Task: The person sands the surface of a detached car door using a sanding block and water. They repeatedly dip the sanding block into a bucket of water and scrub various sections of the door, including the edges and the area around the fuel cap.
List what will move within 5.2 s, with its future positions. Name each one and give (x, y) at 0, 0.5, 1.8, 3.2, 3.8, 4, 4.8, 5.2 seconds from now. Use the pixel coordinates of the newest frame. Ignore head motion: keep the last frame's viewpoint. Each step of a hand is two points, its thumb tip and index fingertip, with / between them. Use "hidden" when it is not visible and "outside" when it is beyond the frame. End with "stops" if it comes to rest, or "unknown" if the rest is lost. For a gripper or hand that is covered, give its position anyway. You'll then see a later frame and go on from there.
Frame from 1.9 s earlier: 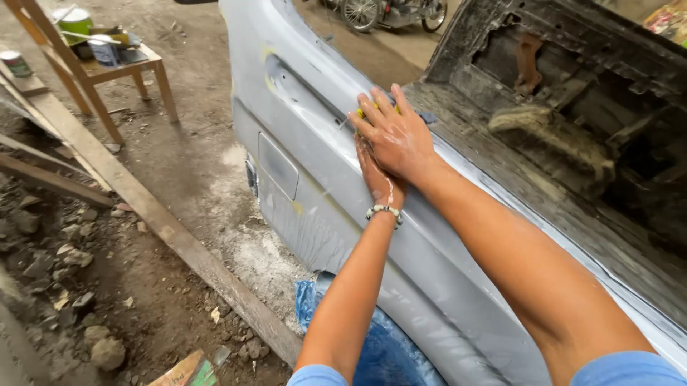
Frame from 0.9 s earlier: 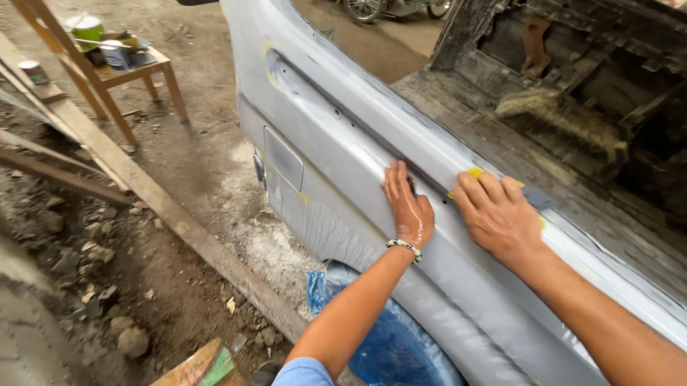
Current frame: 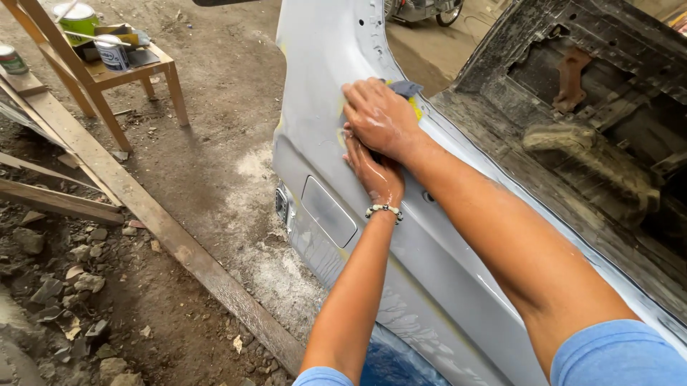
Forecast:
grey and yellow rag: (401, 96) (399, 158) outside outside outside outside outside outside
left hand: (383, 142)/(355, 124) (372, 197)/(370, 177) outside outside outside outside outside outside
right hand: (351, 123)/(355, 108) (378, 186)/(371, 162) outside outside outside outside outside outside

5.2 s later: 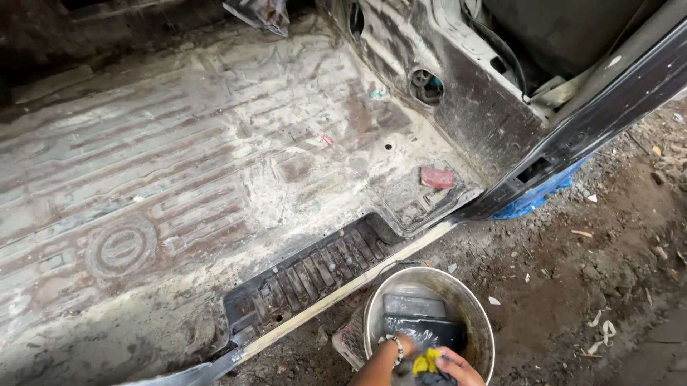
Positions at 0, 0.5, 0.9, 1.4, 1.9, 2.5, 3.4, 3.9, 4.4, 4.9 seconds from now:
grey and yellow rag: (430, 368) outside hidden outside outside outside outside outside outside outside
small black sanding block: hidden (293, 347) hidden hidden hidden outside outside outside outside outside
left hand: (418, 355)/(414, 350) (302, 349)/(306, 337) outside outside outside outside outside outside outside outside
right hand: (436, 361)/(428, 354) (310, 381)/(304, 366) unknown

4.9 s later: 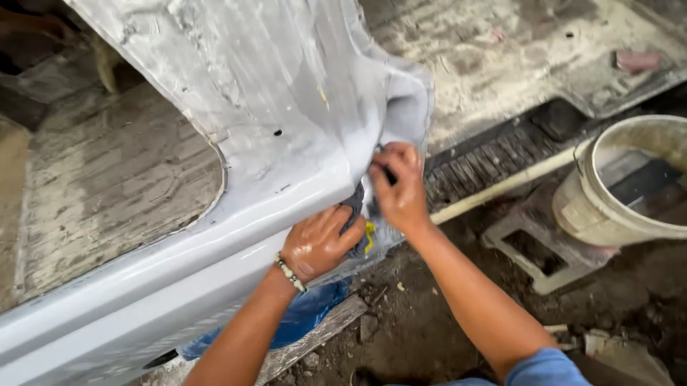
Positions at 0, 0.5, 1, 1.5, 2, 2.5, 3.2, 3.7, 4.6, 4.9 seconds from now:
grey and yellow rag: (356, 220) (352, 219) (368, 190) (375, 171) (370, 199) (364, 198) (371, 183) (373, 191) (383, 179) (380, 193)
small black sanding block: (385, 169) (382, 155) (386, 197) (385, 206) (384, 238) (389, 230) (381, 241) (372, 242) (383, 241) (378, 257)
left hand: (353, 243)/(365, 229) (341, 237)/(358, 217) (368, 220)/(382, 205) (384, 191)/(393, 173) (367, 215)/(385, 195) (368, 227)/(378, 205) (367, 203)/(379, 183) (374, 208)/(387, 194) (386, 221)/(390, 215) (384, 226)/(390, 218)
right hand: (373, 180)/(374, 170) (374, 177)/(370, 165) (388, 199)/(386, 194) (376, 204)/(380, 197) (375, 235)/(371, 229) (376, 229)/(371, 225) (370, 239)/(371, 236) (370, 242)/(372, 236) (371, 243)/(373, 242) (367, 244)/(370, 247)

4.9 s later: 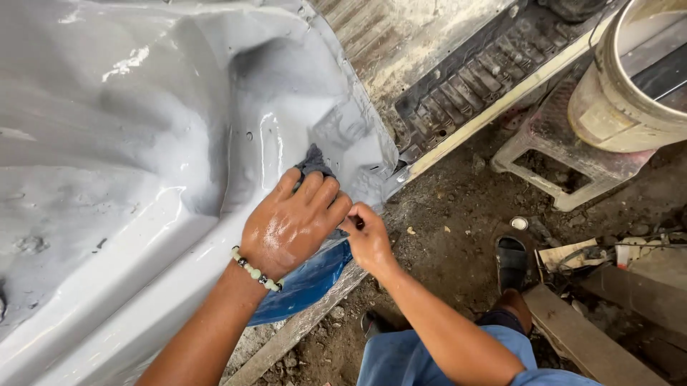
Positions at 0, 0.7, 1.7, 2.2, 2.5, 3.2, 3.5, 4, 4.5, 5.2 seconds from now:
grey and yellow rag: (313, 166) (323, 156) (331, 156) (342, 152) (345, 153) (335, 168) (328, 176) (331, 179) (313, 185) (286, 208)
small black sanding block: (357, 222) (361, 213) hidden hidden hidden hidden (361, 214) (372, 210) (356, 204) (333, 198)
left hand: (329, 209)/(333, 198) (341, 196)/(338, 188) (344, 198)/(347, 185) (365, 182)/(370, 161) (367, 193)/(372, 162) (350, 204)/(357, 181) (336, 201)/(351, 174) (334, 206)/(352, 185) (319, 222)/(341, 193) (298, 230)/(304, 182)
right hand: (342, 210)/(347, 212) (348, 212)/(349, 208) (356, 192)/(364, 183) (361, 181)/(368, 179) (373, 172)/(368, 171) (360, 199)/(364, 202) (359, 199)/(360, 200) (358, 206)/(358, 208) (342, 201)/(345, 203) (317, 196)/(320, 199)

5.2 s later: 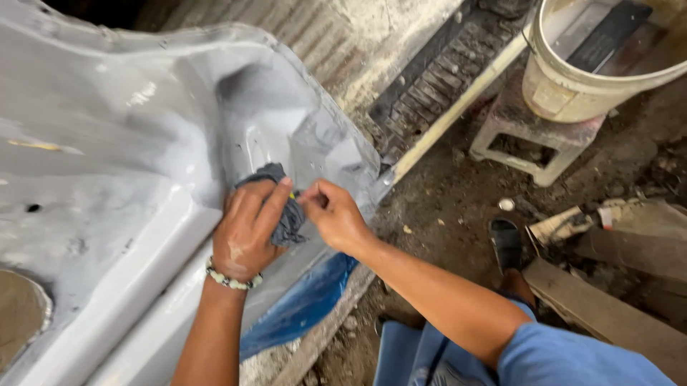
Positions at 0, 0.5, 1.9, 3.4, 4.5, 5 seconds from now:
grey and yellow rag: (277, 202) (280, 194) (282, 189) (284, 185) (285, 198) (350, 234)
small black sanding block: (320, 199) (337, 203) (322, 194) (318, 184) (359, 197) (371, 205)
left hand: (291, 222)/(288, 175) (291, 223)/(292, 173) (287, 214)/(292, 165) (292, 220)/(293, 169) (296, 225)/(294, 182) (345, 246)/(343, 217)
right hand: (305, 200)/(309, 202) (325, 207)/(329, 207) (322, 192)/(324, 186) (321, 193)/(324, 186) (353, 202)/(358, 197) (362, 216)/(372, 197)

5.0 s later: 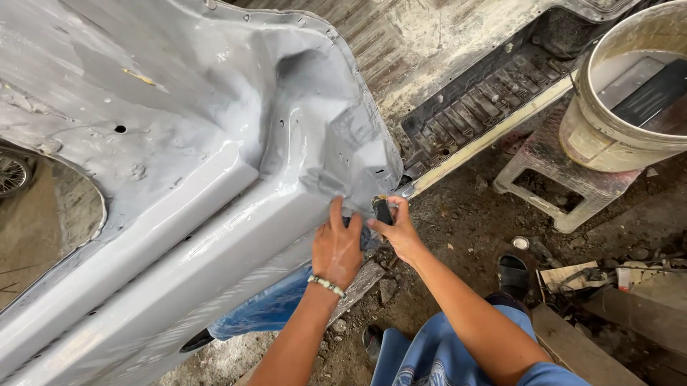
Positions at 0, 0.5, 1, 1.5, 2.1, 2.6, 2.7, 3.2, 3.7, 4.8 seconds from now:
grey and yellow rag: (356, 231) (339, 228) (319, 226) (295, 223) (300, 218) (296, 214) (299, 219) stops
small black sanding block: (382, 210) (385, 214) (340, 195) (337, 193) (343, 195) (313, 187) (321, 189) (325, 195) (318, 190) (317, 190)
left hand: (349, 241)/(354, 212) (347, 229)/(343, 214) (324, 217)/(326, 200) (291, 244)/(302, 201) (316, 222)/(293, 194) (311, 208)/(283, 187) (311, 209)/(283, 188) (314, 213)/(285, 194) (314, 216)/(285, 194) (317, 219)/(288, 198)
right hand: (372, 218)/(385, 203) (386, 214)/(378, 209) (344, 204)/(337, 193) (327, 196)/(331, 200) (339, 210)/(337, 198) (321, 200)/(314, 179) (322, 198)/(314, 179) (329, 207)/(322, 186) (320, 194)/(312, 179) (319, 194)/(313, 179)

